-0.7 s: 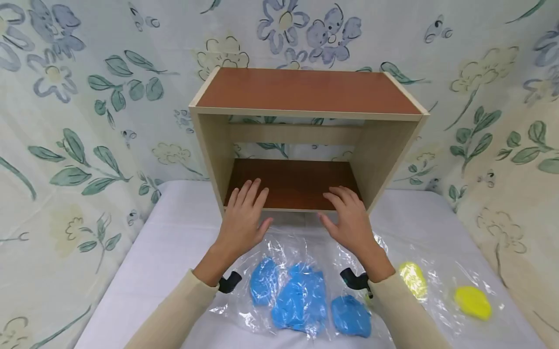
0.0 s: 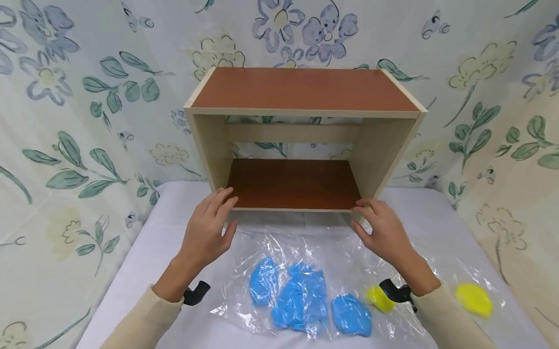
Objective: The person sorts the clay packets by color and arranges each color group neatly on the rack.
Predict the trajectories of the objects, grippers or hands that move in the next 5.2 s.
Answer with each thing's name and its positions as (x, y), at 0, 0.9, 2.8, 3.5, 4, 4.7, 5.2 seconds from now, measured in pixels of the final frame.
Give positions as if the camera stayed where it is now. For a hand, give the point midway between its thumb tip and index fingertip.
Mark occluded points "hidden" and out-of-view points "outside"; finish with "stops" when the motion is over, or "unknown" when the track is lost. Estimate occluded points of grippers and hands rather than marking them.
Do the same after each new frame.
left hand: (240, 209) (214, 150) stops
right hand: (357, 219) (399, 227) (484, 274) unknown

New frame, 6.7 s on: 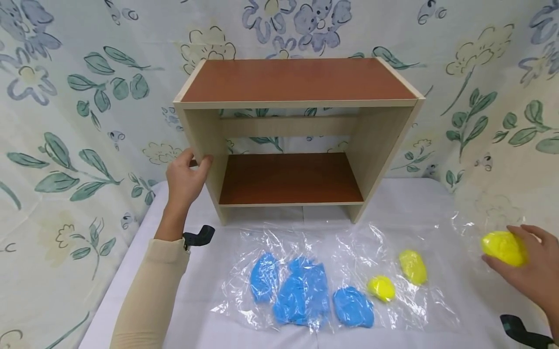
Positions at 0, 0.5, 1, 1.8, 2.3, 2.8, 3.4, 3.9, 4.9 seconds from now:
large yellow clay packet: (504, 248) (483, 219) (479, 207) (508, 147) (526, 100) (471, 67) (407, 66) (373, 66) (358, 75)
right hand: (508, 243) (483, 215) (481, 202) (514, 134) (530, 87) (475, 62) (409, 64) (375, 63) (366, 73)

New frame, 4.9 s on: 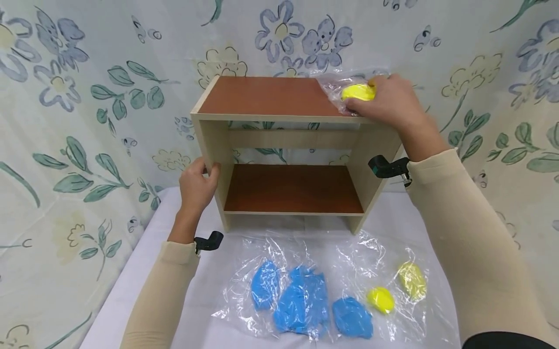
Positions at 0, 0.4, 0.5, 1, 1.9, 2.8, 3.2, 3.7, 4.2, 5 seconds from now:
oval yellow clay packet: (412, 280) (412, 280) (412, 280) (412, 280) (412, 280) (407, 273) (403, 269) (424, 264) (430, 267) (443, 273)
right hand: (367, 92) (386, 71) (396, 68) (418, 153) (439, 265) (412, 268) (400, 273) (425, 265) (432, 269) (446, 274)

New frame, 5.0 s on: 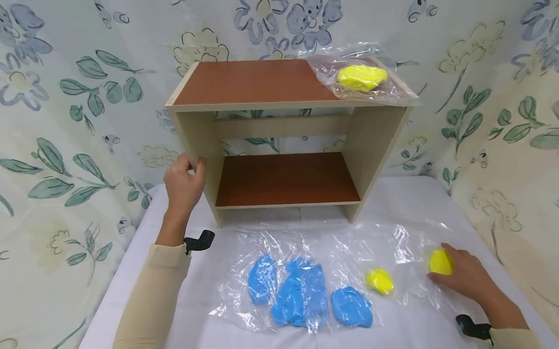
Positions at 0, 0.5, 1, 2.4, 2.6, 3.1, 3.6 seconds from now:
oval yellow clay packet: (441, 263) (460, 249) (483, 233) (311, 211) (279, 194) (243, 115) hidden

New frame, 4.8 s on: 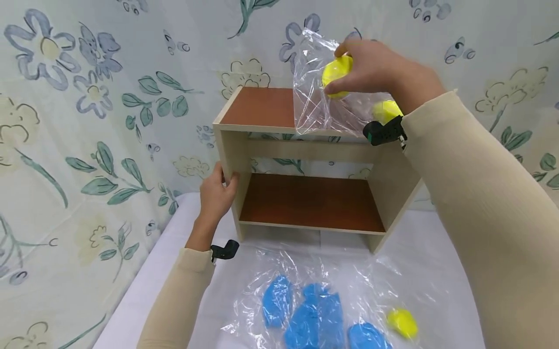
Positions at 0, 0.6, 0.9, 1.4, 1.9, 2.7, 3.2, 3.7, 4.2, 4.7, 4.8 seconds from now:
oval yellow clay packet: (338, 76) (330, 97) stops
small yellow clay packet: (403, 323) (403, 323) (403, 323) (403, 323) (403, 323) (403, 323) (404, 319) (405, 316) (407, 313) (411, 318) (412, 317)
right hand: (336, 68) (324, 93) (349, 52) (327, 281) (355, 300) (348, 318) unknown

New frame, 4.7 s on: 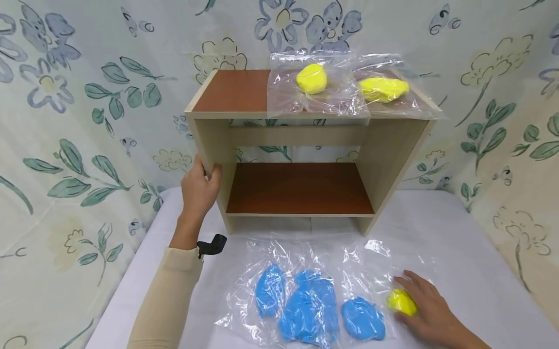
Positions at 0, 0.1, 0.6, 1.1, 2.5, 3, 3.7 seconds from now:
small yellow clay packet: (402, 302) (403, 302) (407, 297) (418, 288) hidden hidden hidden
right hand: (398, 302) (399, 304) (409, 300) (419, 290) unknown

